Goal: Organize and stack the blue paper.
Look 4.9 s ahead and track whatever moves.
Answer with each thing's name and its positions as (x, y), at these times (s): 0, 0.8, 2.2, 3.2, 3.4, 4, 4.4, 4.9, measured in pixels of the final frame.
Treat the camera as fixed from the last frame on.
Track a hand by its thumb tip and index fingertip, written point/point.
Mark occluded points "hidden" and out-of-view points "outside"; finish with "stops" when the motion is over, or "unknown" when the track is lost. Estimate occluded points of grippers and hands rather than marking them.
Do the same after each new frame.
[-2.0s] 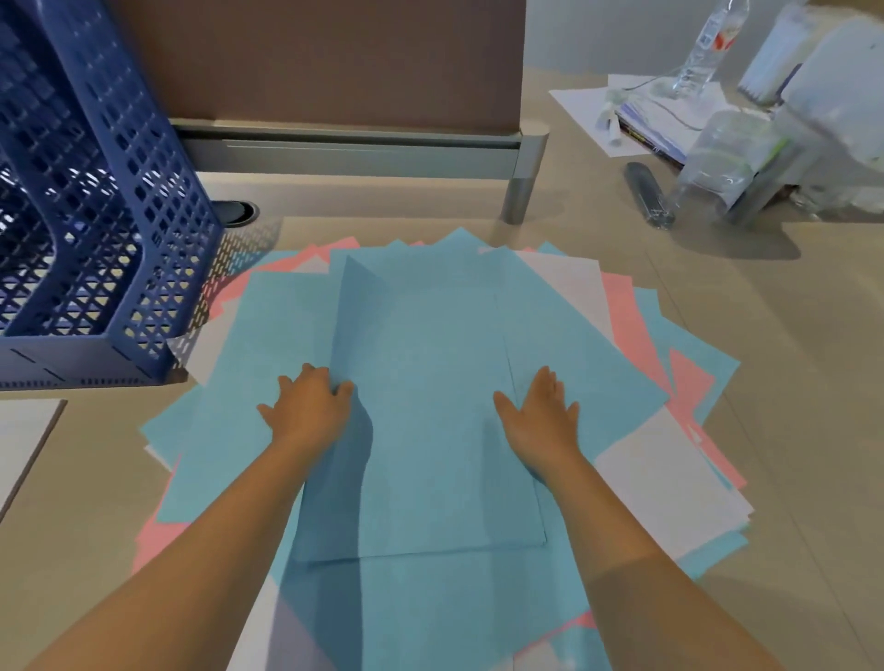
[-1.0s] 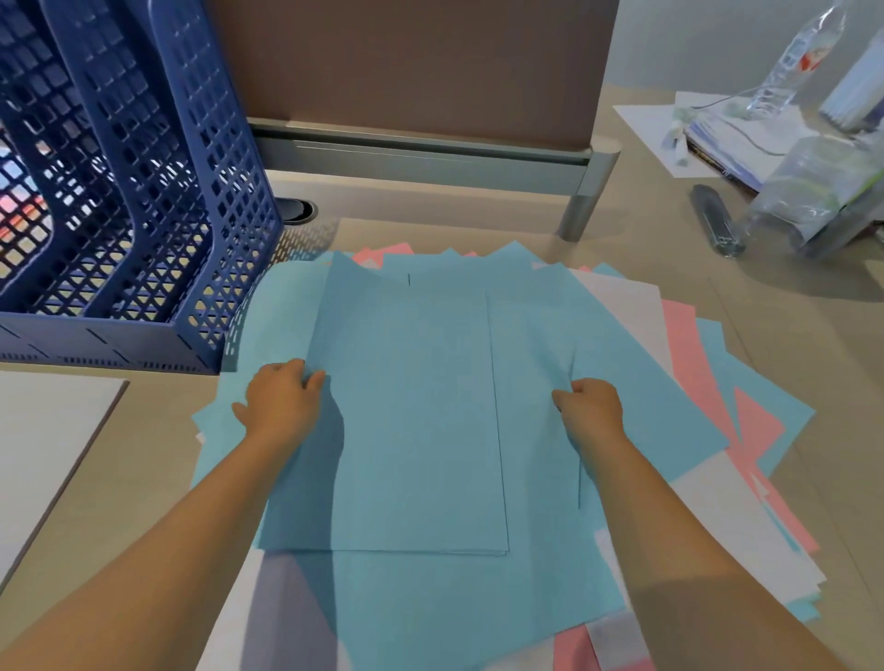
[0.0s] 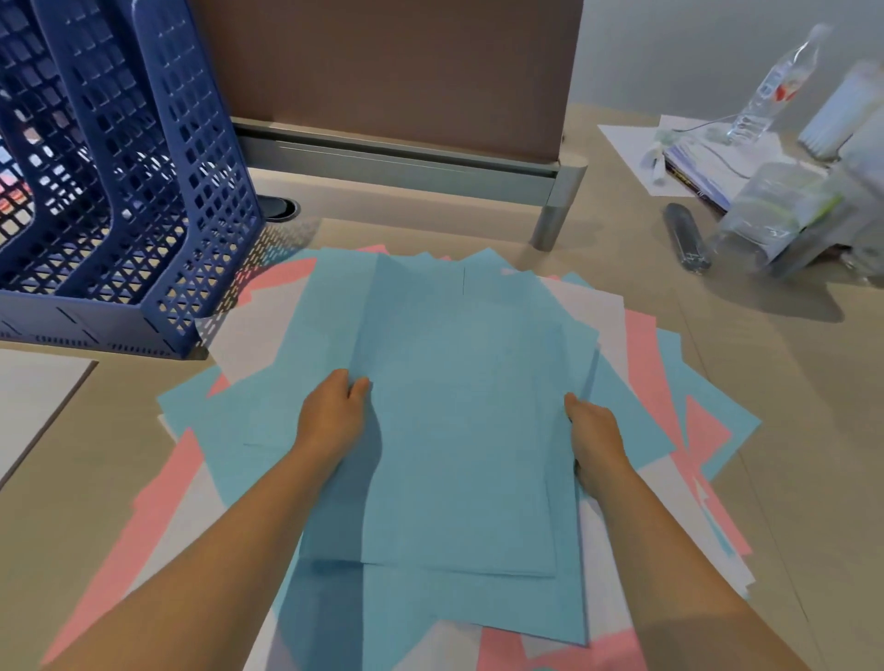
stack of blue paper: (453, 429) (457, 443) (371, 474) (422, 468) (419, 472) (441, 442) (434, 414) (427, 420)
left hand: (361, 375)/(354, 398) (317, 391)/(300, 382) (232, 460)/(239, 434) (312, 428)/(307, 452) (306, 427)/(296, 447) (370, 396)/(366, 398) (365, 328)/(364, 334) (356, 372)/(347, 372)
right hand: (557, 397)/(545, 410) (553, 415)/(550, 404) (457, 396)/(502, 361) (512, 395)/(523, 403) (534, 415)/(550, 407) (515, 413)/(514, 411) (516, 382)/(513, 376) (485, 392)/(488, 380)

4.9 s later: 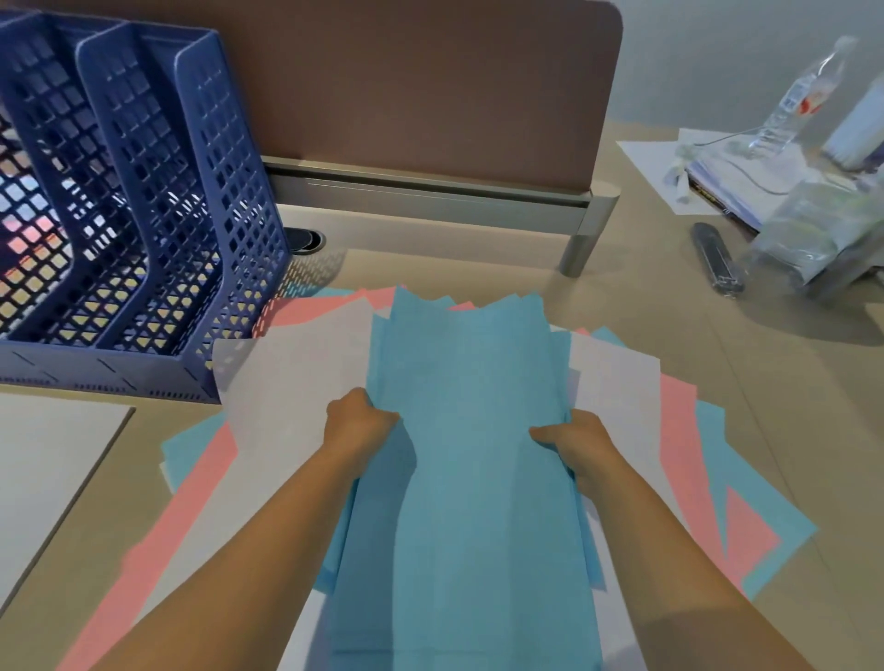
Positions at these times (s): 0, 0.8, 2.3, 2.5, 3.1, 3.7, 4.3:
stack of blue paper: (467, 463) (519, 246) (509, 284) (524, 253) (510, 282) (502, 289) (511, 295)
left hand: (393, 414)/(383, 413) (415, 267)/(391, 206) (440, 260)/(433, 218) (443, 215)/(443, 183) (432, 206)/(421, 159) (358, 105)/(380, 142) (424, 296)/(424, 267)
right hand: (526, 435)/(527, 419) (591, 295)/(618, 248) (578, 289)/(603, 249) (609, 240)/(631, 224) (638, 228)/(744, 123) (581, 278)/(598, 244) (566, 319)/(578, 297)

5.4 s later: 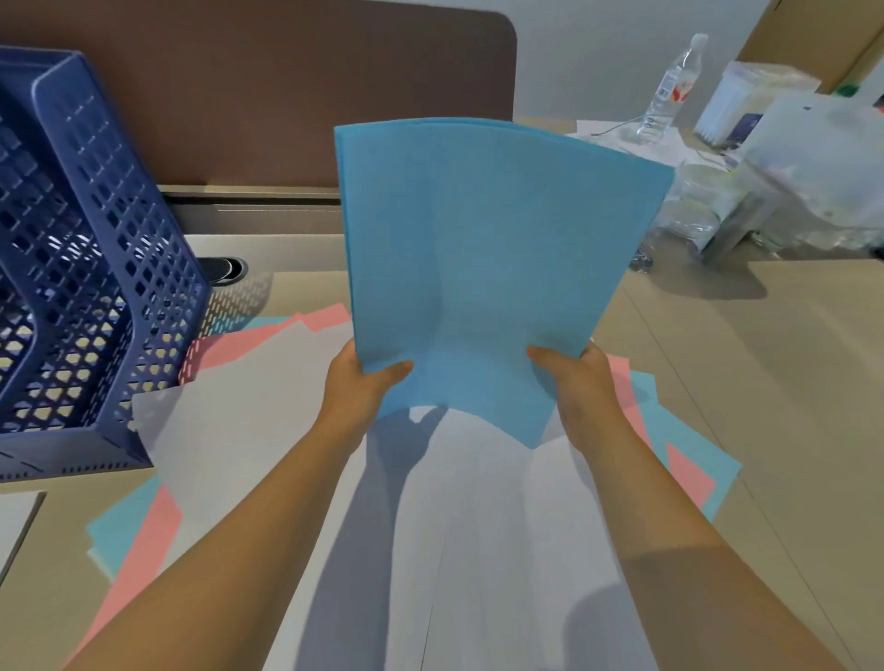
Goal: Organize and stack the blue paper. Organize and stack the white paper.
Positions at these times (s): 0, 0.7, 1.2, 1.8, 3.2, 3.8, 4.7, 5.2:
stack of blue paper: (483, 277) (233, 399) outside outside outside stops
stack of white paper: (449, 505) (449, 505) (449, 505) (449, 505) (449, 505) (382, 573) (416, 597) (406, 610)
left hand: (415, 362)/(399, 330) (77, 485)/(96, 450) outside outside (228, 556)/(220, 491) (334, 535)/(267, 477) (272, 511)/(263, 519) (267, 531)/(268, 548)
right hand: (523, 350)/(533, 327) (340, 366)/(314, 347) outside outside (427, 516)/(453, 468) (435, 498)/(496, 451) (542, 490)/(544, 472) (509, 497)/(513, 498)

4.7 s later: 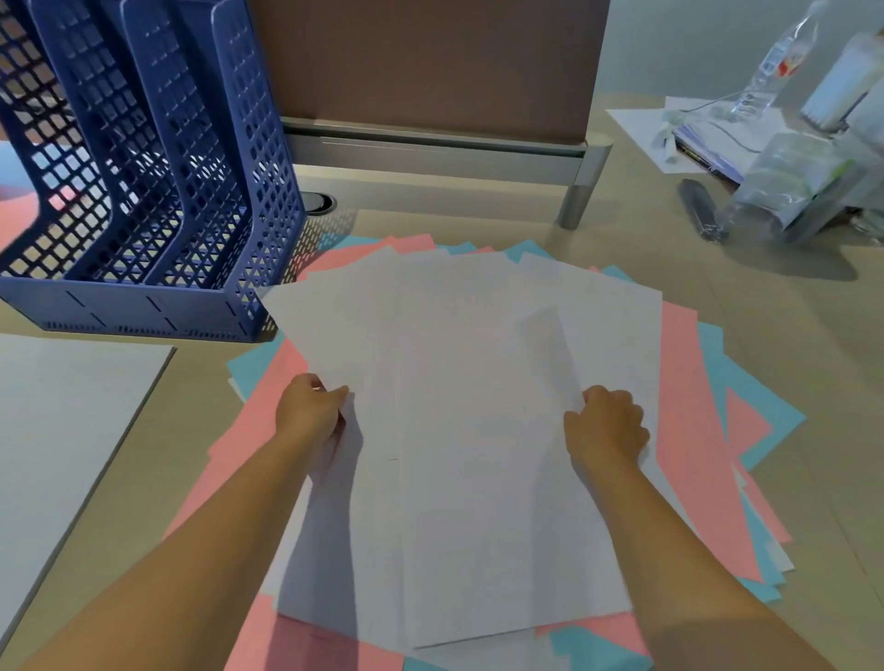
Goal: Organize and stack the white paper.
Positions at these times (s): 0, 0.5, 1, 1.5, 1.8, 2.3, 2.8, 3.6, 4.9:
stack of white paper: (463, 443) (453, 441) (437, 428) (425, 424) (408, 427) (412, 417) (394, 411) (427, 383) (465, 378)
left hand: (343, 389)/(335, 395) (338, 405)/(339, 413) (354, 441)/(339, 423) (312, 452)/(295, 453) (319, 440)/(291, 450) (255, 359)/(275, 378) (321, 367)/(296, 362) (356, 329)/(348, 331) (356, 333)/(365, 344)
right hand: (582, 412)/(586, 401) (550, 415)/(554, 413) (535, 392)/(537, 402) (526, 385)/(527, 395) (501, 384)/(496, 375) (512, 375)/(508, 359) (466, 359)/(471, 347) (528, 352)/(533, 343) (553, 359)/(550, 342)

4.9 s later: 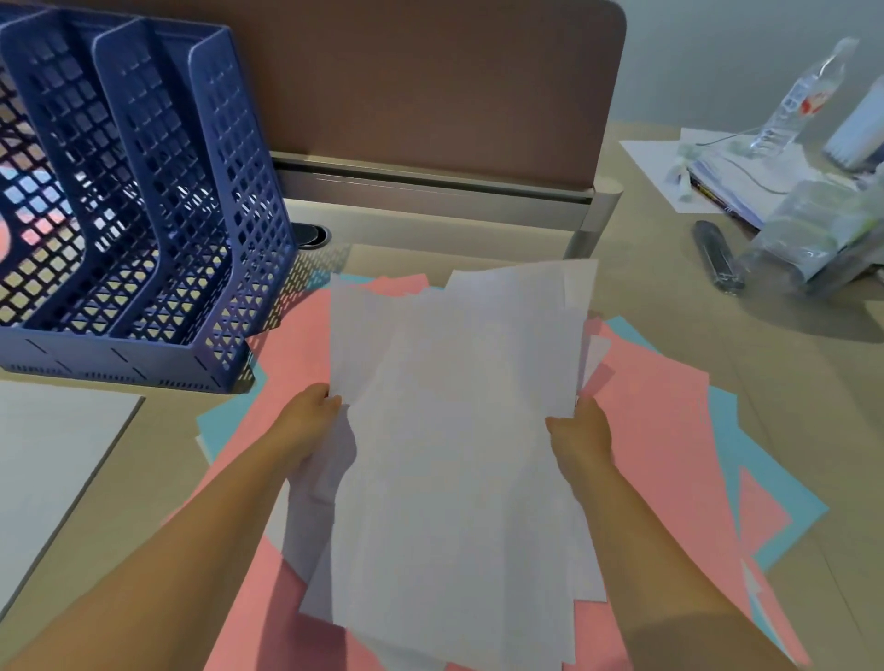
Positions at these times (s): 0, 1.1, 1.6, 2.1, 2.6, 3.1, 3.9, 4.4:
stack of white paper: (449, 457) (413, 405) (420, 146) (421, 264) (421, 281) (422, 283) (421, 241) (423, 279)
left hand: (337, 390)/(346, 402) (311, 370)/(311, 336) (259, 178)/(258, 137) (313, 302)/(291, 249) (321, 251)/(302, 200) (331, 276)/(317, 233) (321, 206)/(314, 178) (347, 293)/(334, 247)
right hand: (550, 425)/(547, 404) (479, 398)/(492, 376) (542, 208)/(533, 207) (519, 296)/(536, 248) (503, 279)/(515, 236) (510, 315)/(507, 287) (520, 233)/(514, 205) (536, 223)/(621, 93)

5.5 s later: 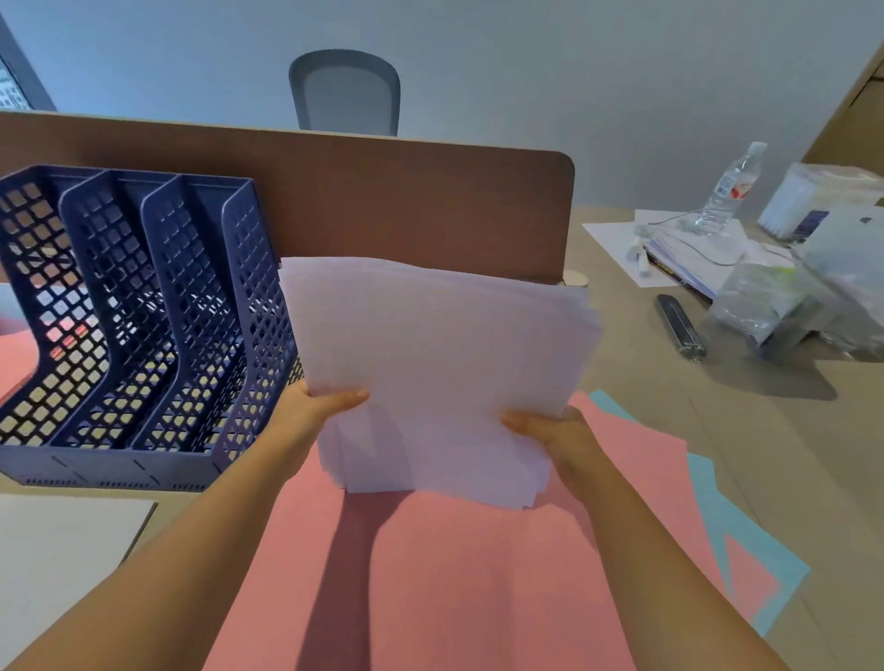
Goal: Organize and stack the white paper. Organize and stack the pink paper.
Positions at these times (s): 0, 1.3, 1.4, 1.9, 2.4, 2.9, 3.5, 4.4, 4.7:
stack of white paper: (437, 380) (471, 359) (471, 358) (303, 472) (20, 659) (56, 650) (6, 614) stops
pink paper sheets: (456, 560) (456, 560) (456, 560) (456, 560) (456, 560) (456, 560) (456, 560) (490, 592) (460, 600)
left hand: (380, 401)/(370, 374) (414, 451)/(403, 425) (395, 445)/(391, 423) (140, 543)/(145, 519) outside outside (251, 570)/(263, 535) (363, 586)/(313, 549) (329, 573)/(255, 553)
right hand: (491, 428)/(497, 408) (499, 447)/(500, 427) (508, 436)/(508, 424) (381, 422)/(367, 417) (111, 579)/(69, 591) (137, 557)/(145, 544) (468, 577)/(484, 525) (561, 587)/(612, 552) (532, 569)/(554, 550)

